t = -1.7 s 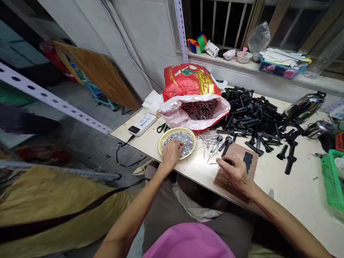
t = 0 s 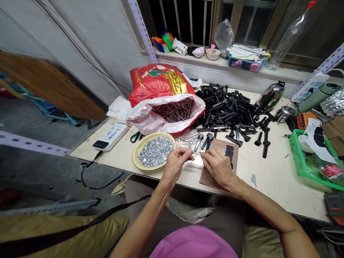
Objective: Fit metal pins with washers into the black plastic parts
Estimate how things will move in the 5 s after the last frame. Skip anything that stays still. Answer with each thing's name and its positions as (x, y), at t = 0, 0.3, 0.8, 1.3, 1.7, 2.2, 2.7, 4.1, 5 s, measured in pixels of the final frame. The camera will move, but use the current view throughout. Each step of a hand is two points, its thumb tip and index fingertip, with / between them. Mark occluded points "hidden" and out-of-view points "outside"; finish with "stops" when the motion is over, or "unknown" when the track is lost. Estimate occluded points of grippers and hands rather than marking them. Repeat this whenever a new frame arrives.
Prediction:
black plastic part with metal pin: (215, 160) (220, 161) (226, 163) (227, 163) (228, 162) (224, 163) (242, 162) (247, 156) (216, 225)
left hand: (194, 150)/(190, 153) (198, 152)/(195, 152) (203, 154)/(199, 154) (206, 156)/(202, 157) (207, 156)/(203, 157) (207, 155)/(202, 157) (207, 156)/(205, 153) (213, 171)/(215, 165) (203, 153)/(201, 157)
right hand: (202, 157)/(200, 158) (206, 156)/(204, 157) (207, 157)/(208, 160) (209, 158)/(210, 162) (209, 158)/(211, 162) (208, 160)/(208, 157) (228, 156)/(225, 155) (235, 153)/(233, 158) (205, 203)/(205, 211)

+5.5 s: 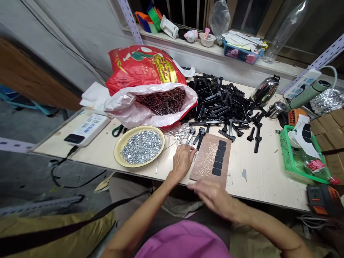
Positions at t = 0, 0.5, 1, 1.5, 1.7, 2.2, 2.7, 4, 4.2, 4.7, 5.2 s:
black plastic part with metal pin: (200, 138) (202, 128) (205, 138) (214, 139) (214, 143) (210, 147) (210, 147) (218, 152) (218, 153) (219, 153) (221, 152)
left hand: (194, 149)/(193, 151) (156, 148)/(160, 148) (180, 157)/(185, 154) (180, 145)/(183, 144) (180, 145)/(182, 145) (186, 139)/(183, 143) (189, 140)/(185, 142) (198, 144)/(194, 146) stops
right hand: (195, 190)/(185, 188) (199, 146)/(197, 149) (199, 145)/(199, 148) (204, 138)/(201, 139) (203, 140)/(200, 141) (197, 144)/(195, 145) (198, 144)/(197, 146) (205, 147)/(204, 150) (205, 148)/(203, 149) (205, 148)/(205, 151) (207, 146)/(205, 150)

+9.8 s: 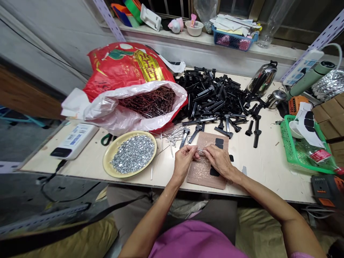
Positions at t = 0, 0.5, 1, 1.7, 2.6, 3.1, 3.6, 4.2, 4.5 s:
black plastic part with metal pin: (220, 156) (224, 158) (240, 149) (238, 149) (188, 145) (166, 142) (176, 139) (208, 145) (216, 151)
left hand: (197, 146)/(197, 150) (200, 146)/(202, 148) (204, 155)/(206, 147) (191, 152)/(195, 145) (133, 145)/(136, 149) (124, 145)/(134, 148) (138, 144)/(146, 150) (180, 143)/(179, 153) (186, 146)/(185, 155)
right hand: (203, 151)/(202, 154) (211, 153)/(207, 154) (226, 145)/(224, 146) (230, 145)/(224, 143) (174, 143)/(169, 145) (146, 146)/(143, 145) (154, 143)/(155, 146) (190, 147)/(188, 148) (198, 149)/(197, 151)

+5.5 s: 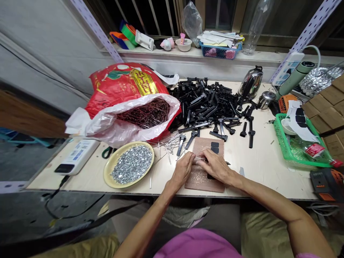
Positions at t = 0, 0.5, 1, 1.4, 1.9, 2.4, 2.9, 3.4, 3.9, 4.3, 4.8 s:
black plastic part with metal pin: (216, 161) (213, 162) (210, 164) (207, 165) (211, 164) (224, 161) (235, 156) (233, 153) (233, 159) (233, 161) (233, 162)
left hand: (192, 156)/(191, 162) (190, 149)/(192, 151) (170, 158)/(169, 163) (176, 165)/(176, 170) (186, 160)/(182, 166) (194, 159)/(198, 162) (199, 160)/(200, 153) (203, 166)/(202, 153) (201, 165)/(202, 154) (203, 165)/(205, 154) (213, 159)/(214, 163)

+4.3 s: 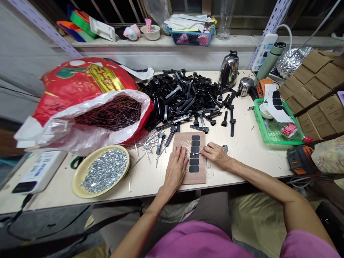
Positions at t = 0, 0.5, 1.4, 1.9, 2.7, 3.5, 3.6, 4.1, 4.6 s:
black plastic part with metal pin: (217, 150) (218, 152) (216, 139) (212, 146) (198, 218) (155, 167) (158, 158) (147, 159) (148, 155)
left hand: (186, 158)/(187, 147) (196, 151)/(198, 155) (180, 161)/(173, 148) (179, 161)/(174, 148) (163, 148)/(163, 147) (110, 169)/(121, 166) (100, 164)/(108, 160) (101, 162)/(105, 164) (106, 156)/(112, 158)
right hand: (202, 150)/(201, 151) (207, 153)/(204, 151) (204, 145)/(205, 149) (199, 146)/(201, 148) (183, 202)/(184, 209) (153, 167)/(141, 168) (152, 162)/(145, 161) (132, 161)/(134, 161) (137, 157)/(126, 155)

